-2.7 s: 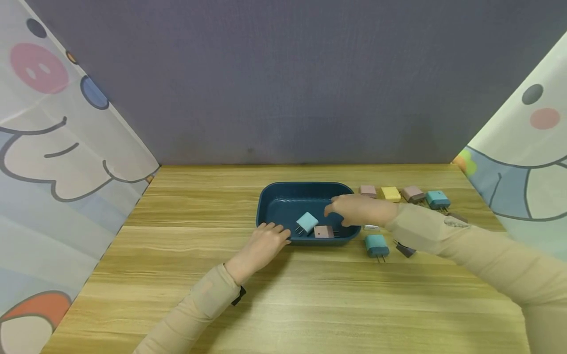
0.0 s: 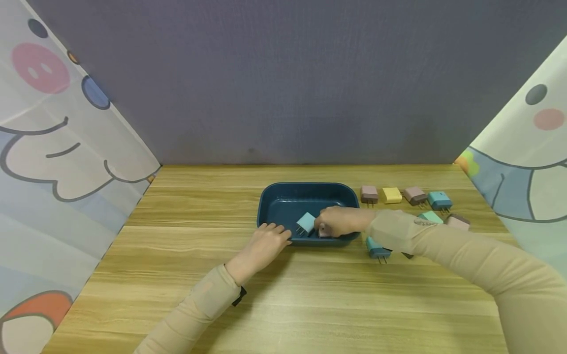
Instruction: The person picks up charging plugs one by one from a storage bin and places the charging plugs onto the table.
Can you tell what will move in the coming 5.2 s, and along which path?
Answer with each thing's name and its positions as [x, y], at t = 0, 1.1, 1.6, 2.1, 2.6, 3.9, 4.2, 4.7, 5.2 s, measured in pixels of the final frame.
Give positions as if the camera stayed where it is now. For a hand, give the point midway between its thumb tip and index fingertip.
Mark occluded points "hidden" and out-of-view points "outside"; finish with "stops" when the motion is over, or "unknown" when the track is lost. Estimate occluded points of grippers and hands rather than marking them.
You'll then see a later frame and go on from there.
pink charging plug: [324, 231] [332, 221] [343, 218] [355, 214] [373, 211] [413, 222] [423, 227] [435, 236] [436, 243]
right hand: [321, 239] [333, 227] [343, 222] [357, 218] [372, 216] [414, 225] [423, 230] [435, 241] [440, 247]

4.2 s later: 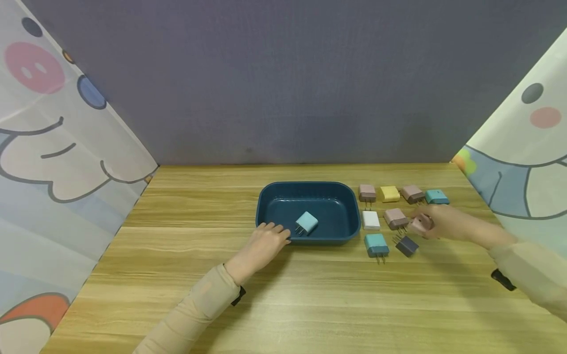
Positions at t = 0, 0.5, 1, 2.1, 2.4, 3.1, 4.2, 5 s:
pink charging plug: [421, 225] [432, 234] [434, 241] [434, 245] stops
right hand: [421, 228] [432, 239] [438, 245] [434, 251] [433, 250] [427, 233] [376, 211] [335, 213]

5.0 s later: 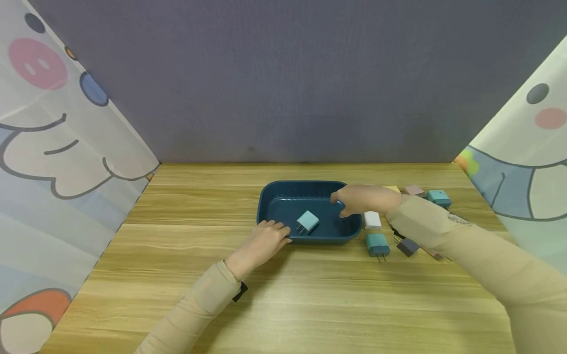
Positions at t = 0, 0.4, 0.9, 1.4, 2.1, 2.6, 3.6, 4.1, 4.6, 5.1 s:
light blue charging plug: [307, 220] [307, 220] [307, 220] [305, 223] [303, 225] [303, 225] [316, 211] [328, 210] [340, 209] [357, 208]
right hand: [337, 213] [321, 217] [311, 222] [304, 225] [303, 228] [303, 228] [316, 216] [328, 214] [341, 212] [359, 213]

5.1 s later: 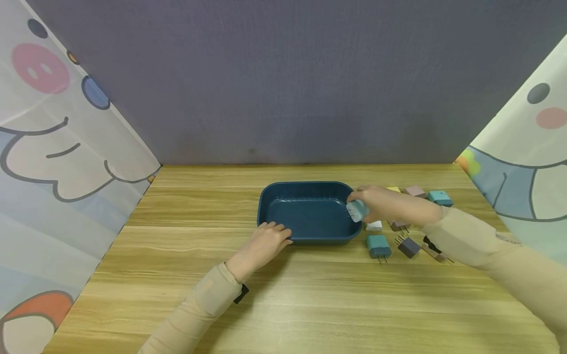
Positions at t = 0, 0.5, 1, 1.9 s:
light blue charging plug: [357, 209] [385, 210] [416, 212] [458, 224]
right hand: [359, 214] [386, 214] [416, 216] [461, 228]

